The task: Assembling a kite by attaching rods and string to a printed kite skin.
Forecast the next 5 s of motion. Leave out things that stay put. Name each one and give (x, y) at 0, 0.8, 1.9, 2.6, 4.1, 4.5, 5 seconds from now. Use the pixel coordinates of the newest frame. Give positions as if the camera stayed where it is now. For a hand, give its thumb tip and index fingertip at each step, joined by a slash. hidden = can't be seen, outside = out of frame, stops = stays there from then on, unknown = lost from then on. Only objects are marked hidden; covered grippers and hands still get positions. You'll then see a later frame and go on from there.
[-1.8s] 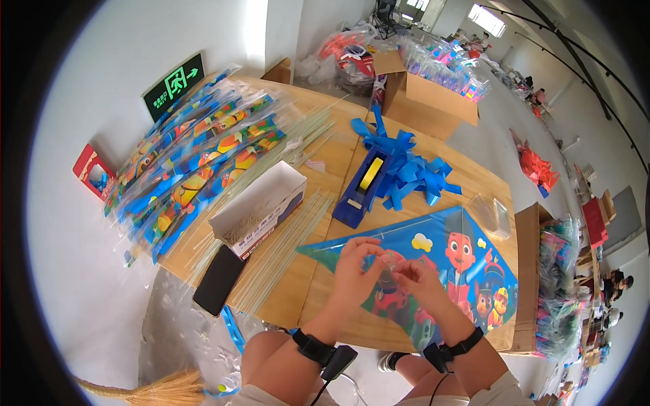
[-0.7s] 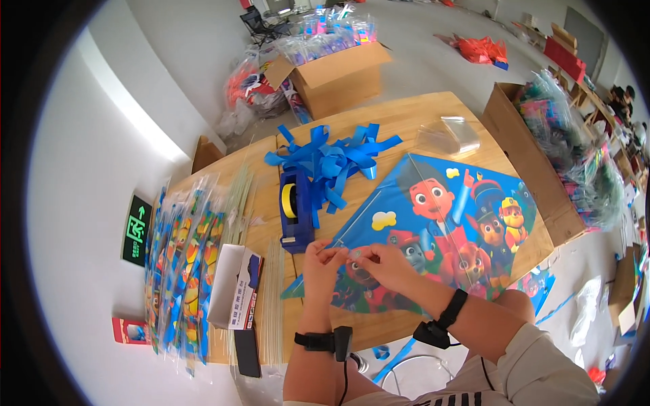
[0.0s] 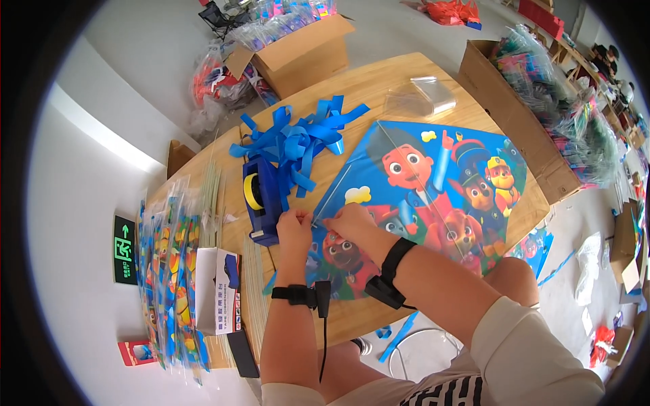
piece of clear tape: hidden hidden hidden hidden hidden (295, 261) (326, 258)
left hand: (309, 215)/(304, 217) (311, 219)/(307, 222) (332, 240)/(323, 219) (359, 279)/(360, 269) (374, 279)/(371, 270) (320, 266)/(324, 264) (322, 260)/(319, 257)
right hand: (324, 222)/(335, 231) (326, 228)/(340, 229) (350, 250)/(335, 226) (352, 239)/(338, 222) (283, 238)/(294, 240) (294, 261)/(300, 255) (335, 269)/(337, 263)

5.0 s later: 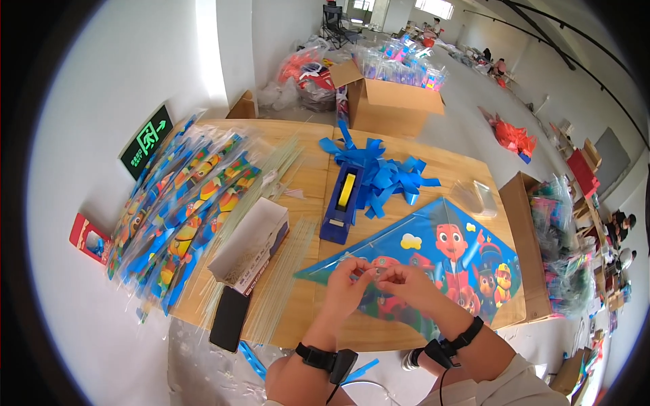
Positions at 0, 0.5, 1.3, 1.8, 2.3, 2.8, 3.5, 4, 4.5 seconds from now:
piece of clear tape: (377, 273) (367, 259) (366, 248) (368, 248) (367, 248) (362, 250) hidden hidden hidden
left hand: (374, 273)/(371, 269) (365, 252)/(360, 251) (362, 244)/(356, 245) (362, 244)/(356, 245) (362, 244)/(357, 246) (353, 246)/(349, 237) (375, 260)/(369, 242) (300, 280)/(299, 277) (406, 334)/(403, 337)
right hand: (380, 284)/(380, 282) (372, 266)/(379, 260) (366, 255)/(377, 253) (367, 256)/(379, 256) (366, 256)/(378, 257) (367, 264)/(376, 261) (475, 354)/(482, 354) (470, 366)/(475, 367) (471, 366)/(476, 368)

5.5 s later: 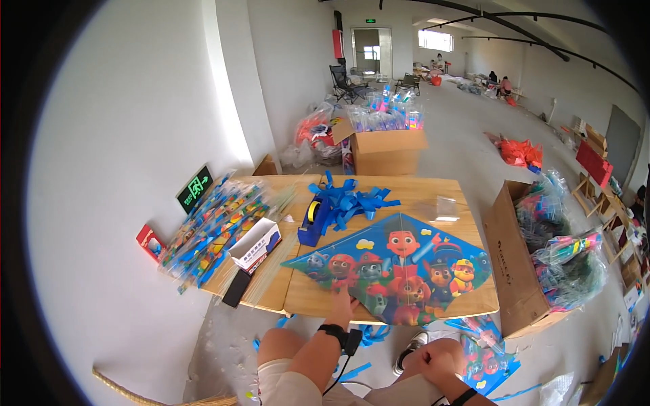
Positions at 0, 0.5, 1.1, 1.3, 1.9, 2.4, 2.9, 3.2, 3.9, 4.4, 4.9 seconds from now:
blue cartoon-printed kite skin: (398, 270) (386, 274) (369, 283) (365, 281) (371, 280) (382, 275) stops
thin pale kite rod: hidden hidden hidden hidden hidden hidden hidden hidden (306, 232) (344, 219) (465, 251)
left hand: (342, 282)/(347, 283) (308, 281)/(309, 278) (288, 292)/(290, 290) (287, 298)/(292, 299) (298, 298)/(302, 302) (253, 312)/(250, 319) (251, 321)/(252, 325) (188, 344)/(188, 343) (208, 294)/(212, 299) (257, 308)/(262, 312) (398, 341)/(401, 344)
right hand: (417, 360)/(423, 360) (419, 355)/(425, 356) (415, 355)/(420, 356) (412, 354)/(417, 354) (435, 350)/(440, 350) (441, 348)/(447, 348) (440, 347)/(446, 347) (443, 354)/(448, 349) unknown

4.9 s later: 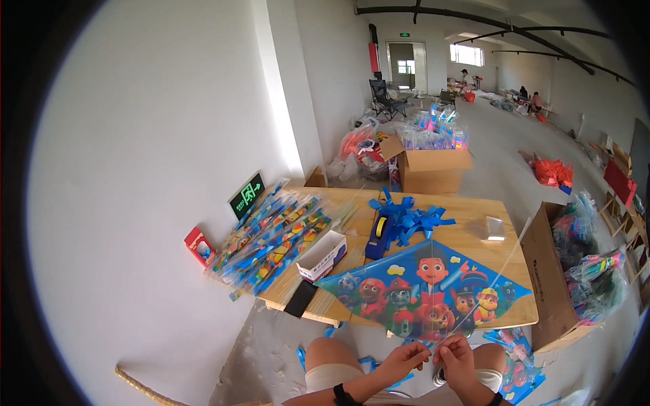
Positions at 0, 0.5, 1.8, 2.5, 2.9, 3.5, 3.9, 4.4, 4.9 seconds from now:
thin pale kite rod: (490, 287) (485, 294) (497, 332) (492, 328) (491, 327) stops
left hand: (425, 352)/(428, 355) (429, 357)/(428, 356) (313, 267)/(312, 265) (309, 267)/(310, 265) (311, 266)/(312, 263) (320, 261)/(323, 260) (323, 261)/(326, 260) (319, 261)/(322, 260) (317, 257)/(321, 255)
right hand: (443, 347)/(446, 344) (453, 349)/(456, 348) (465, 386)/(466, 384) (466, 383)/(466, 379) (466, 381)/(465, 377) (466, 379)/(466, 375) stops

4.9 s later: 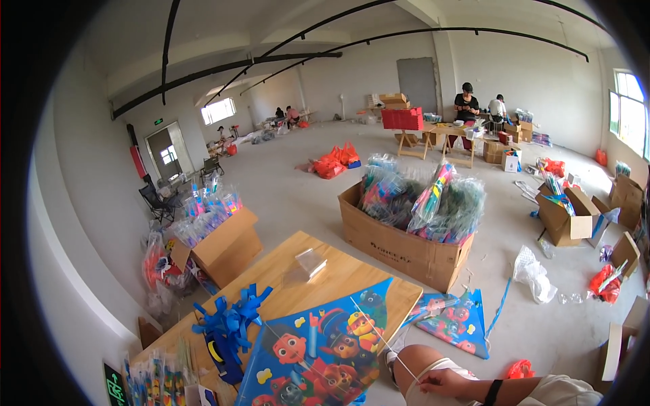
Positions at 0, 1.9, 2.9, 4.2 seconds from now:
thin pale kite rod: (386, 342) (431, 389) (431, 355) (378, 390)
right hand: (423, 387)/(419, 386) outside outside outside

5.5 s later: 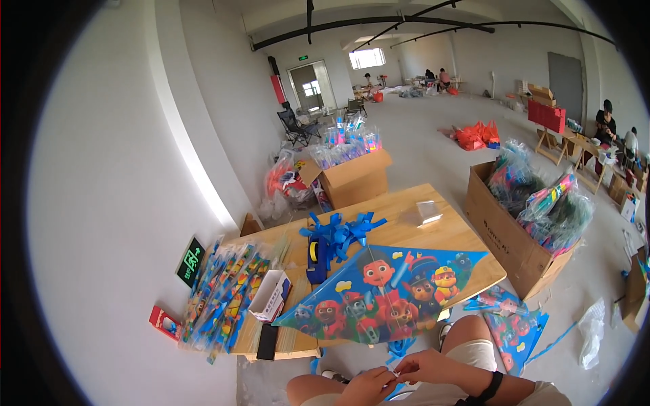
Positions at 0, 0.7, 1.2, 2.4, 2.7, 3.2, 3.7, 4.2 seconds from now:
thin pale kite rod: hidden (358, 311) (424, 277) (442, 257) (442, 256) (439, 254) (446, 256) (445, 256)
left hand: (396, 383)/(392, 382) (394, 336)/(388, 335) (431, 284)/(429, 283) (429, 271)/(426, 257) (431, 273)/(428, 259) (430, 271)/(426, 256) (437, 261)/(437, 256) (437, 260)/(436, 256)
right hand: (399, 380)/(398, 373) (440, 355)/(437, 349) (475, 283)/(475, 282) (458, 277)/(458, 264) (452, 274)/(454, 259) stops

